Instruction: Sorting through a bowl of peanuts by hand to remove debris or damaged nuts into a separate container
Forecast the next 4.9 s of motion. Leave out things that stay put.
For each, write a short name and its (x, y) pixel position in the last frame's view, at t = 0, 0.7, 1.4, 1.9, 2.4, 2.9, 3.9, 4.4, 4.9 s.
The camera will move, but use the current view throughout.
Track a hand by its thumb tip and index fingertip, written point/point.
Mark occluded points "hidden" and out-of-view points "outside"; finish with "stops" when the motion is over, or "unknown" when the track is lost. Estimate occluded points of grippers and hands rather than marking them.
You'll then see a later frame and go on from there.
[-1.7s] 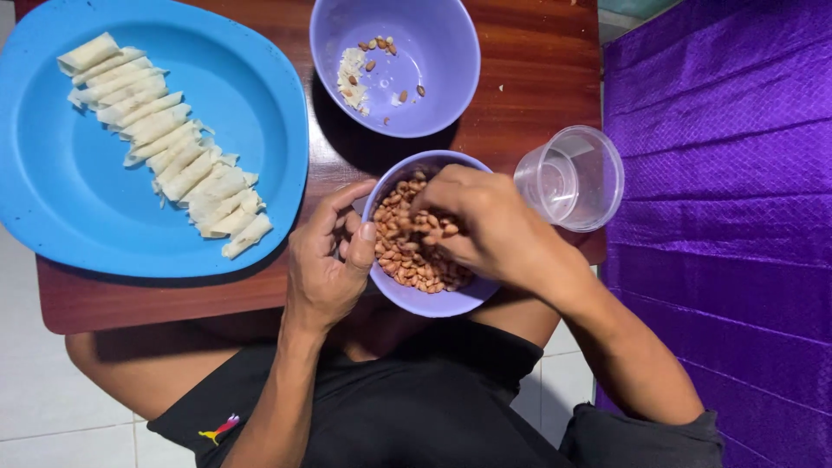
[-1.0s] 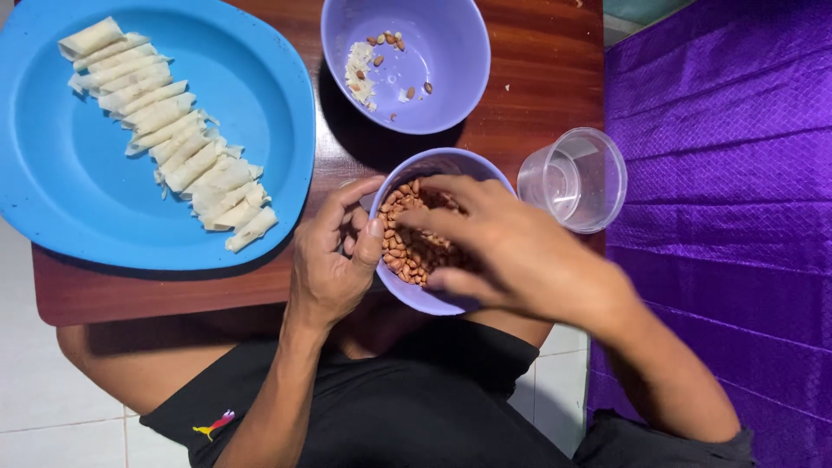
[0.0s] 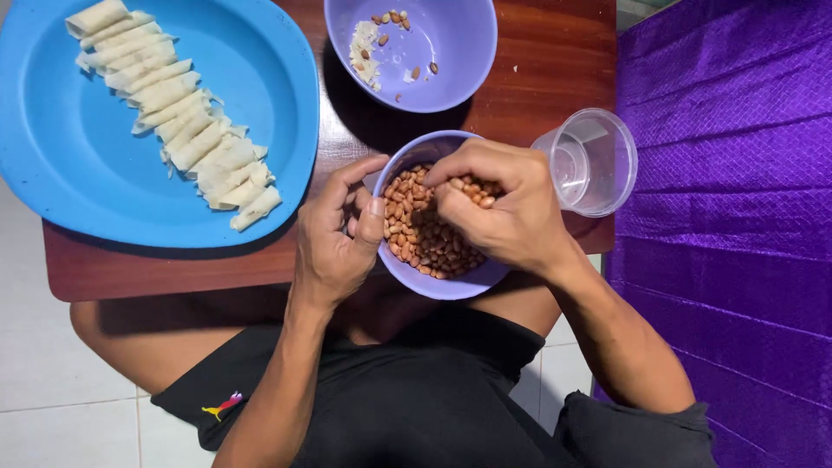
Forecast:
right hand: (431, 189)/(425, 185) (471, 213)/(442, 185) (435, 199)/(424, 190) (436, 199)/(427, 192) (462, 196)/(453, 189) (454, 215)/(443, 205) (392, 211)/(388, 200) (531, 178)/(530, 169) (489, 201)/(494, 181)

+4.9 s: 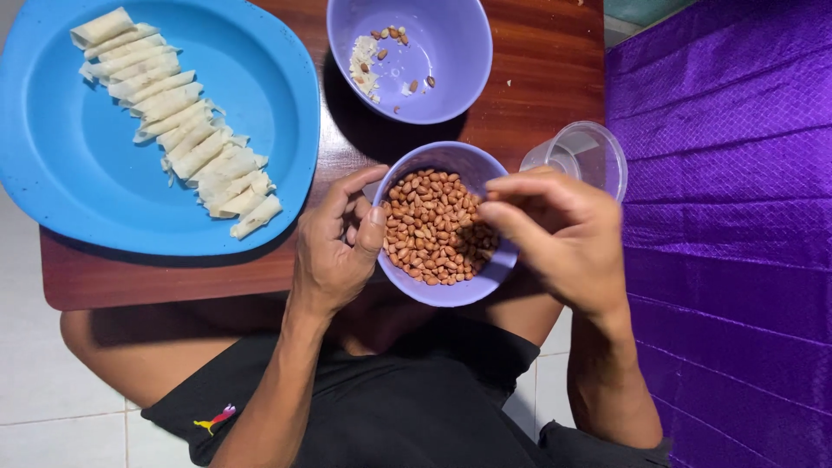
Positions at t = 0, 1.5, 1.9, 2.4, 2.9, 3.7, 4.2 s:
left hand: (381, 212)/(382, 173) (382, 211)/(384, 169) (380, 212)/(383, 172) (381, 211)/(384, 171) (380, 211)/(385, 173) (388, 216)/(379, 183) (473, 226)/(472, 221)
right hand: (485, 208)/(490, 189) (452, 245)/(434, 208) (402, 258)/(393, 206) (446, 229)/(441, 207) (416, 260)/(407, 199) (533, 225)/(530, 211) (522, 235)/(527, 198)

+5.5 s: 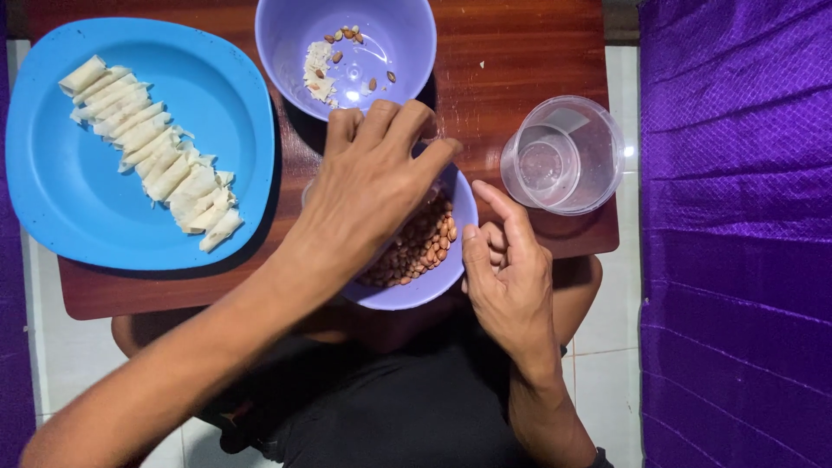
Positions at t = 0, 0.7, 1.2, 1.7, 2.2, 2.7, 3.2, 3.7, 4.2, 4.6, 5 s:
purple bowl full of peanuts: (395, 227) (395, 227) (395, 227) (387, 227) (378, 220) (379, 222) (379, 225) (384, 227) (380, 230) (378, 229) (372, 229)
left hand: (431, 165)/(441, 146) (428, 157)/(437, 145) (341, 82)/(349, 68) (320, 227)/(320, 174) (308, 224)/(304, 170) (309, 224)/(304, 170) (308, 227)/(303, 176) (309, 228)/(309, 180) (321, 249)/(310, 182) (324, 249)/(306, 182) (316, 249)/(303, 182)
right hand: (470, 228)/(476, 184) (469, 226)/(475, 185) (485, 231)/(491, 190) (364, 269)/(329, 205) (362, 233)/(351, 215) (401, 242)/(366, 203) (360, 256)/(344, 204) (375, 229)/(360, 204) (370, 270)/(330, 204) (373, 226)/(359, 203) (361, 233)/(335, 218)

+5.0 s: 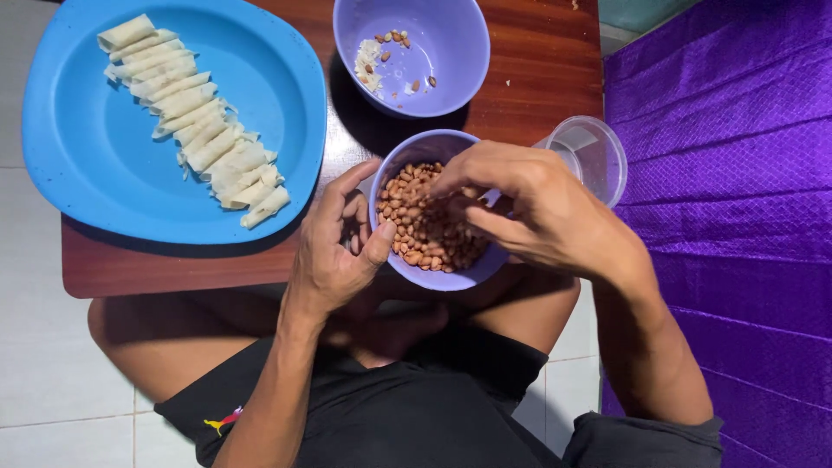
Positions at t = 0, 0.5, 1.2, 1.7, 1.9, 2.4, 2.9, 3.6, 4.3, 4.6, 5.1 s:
left hand: (392, 225)/(376, 163) (385, 220)/(372, 163) (381, 219)/(372, 163) (379, 216)/(368, 162) (376, 212)/(369, 159) (383, 218)/(361, 167) (464, 238)/(462, 245) (471, 219)/(479, 206) (458, 217)/(465, 202) (460, 234)/(469, 212) (476, 238)/(472, 235)
right hand: (459, 206)/(433, 192) (401, 235)/(391, 201) (434, 245)/(418, 204) (438, 196)/(450, 202) (435, 236)/(432, 232) (514, 211)/(509, 190) (514, 222)/(501, 186) (519, 222)/(500, 190) (516, 220)/(500, 191) (516, 225)/(500, 195) (525, 220)/(512, 190)

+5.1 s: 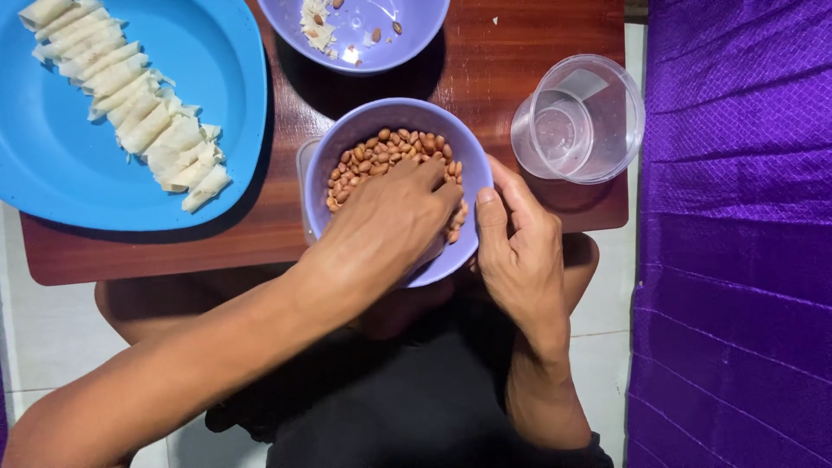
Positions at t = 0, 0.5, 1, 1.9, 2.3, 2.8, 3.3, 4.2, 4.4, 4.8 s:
left hand: (444, 212)/(438, 209) (428, 180)/(411, 191) (359, 176)/(382, 144) (327, 180)/(361, 148) (282, 137)/(318, 95) (309, 185)/(307, 142) (314, 192)/(311, 140) stops
right hand: (487, 190)/(479, 154) (484, 191)/(476, 156) (487, 189)/(493, 168) (447, 174)/(459, 169) (415, 43)/(375, 5) (369, 242)/(334, 180) (437, 168)/(403, 140) (407, 204)/(369, 167) (386, 178)/(355, 146) (470, 168)/(457, 142)

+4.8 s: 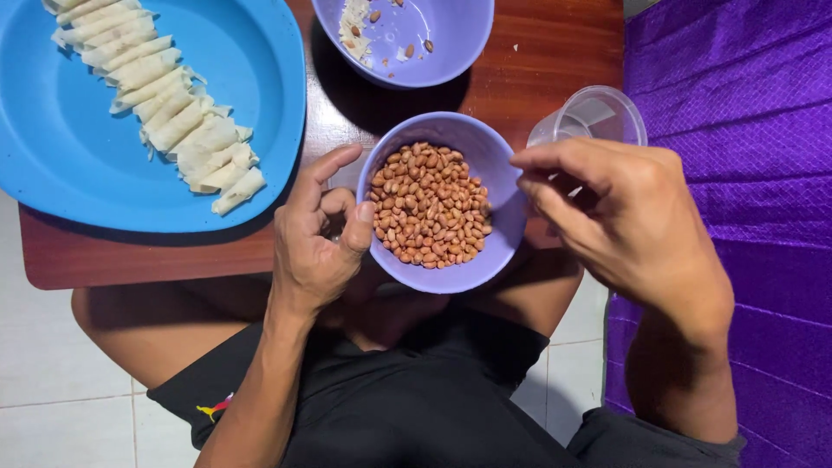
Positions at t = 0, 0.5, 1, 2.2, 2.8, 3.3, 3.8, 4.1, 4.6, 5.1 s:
left hand: (368, 205)/(353, 149) (369, 205)/(353, 151) (364, 205)/(349, 152) (364, 206)/(351, 153) (365, 206)/(352, 152) (364, 208)/(354, 155) (363, 210)/(356, 155) (361, 205)/(360, 151) (364, 202)/(362, 150) (350, 205)/(333, 155)
right hand: (524, 188)/(512, 164) (426, 267)/(406, 192) (437, 185)/(423, 183) (423, 217)/(423, 199) (426, 214)/(428, 210) (444, 219)/(438, 203) (454, 63)/(446, 38) (386, 216)/(388, 204) (397, 229)/(376, 194) (460, 201)/(451, 180)

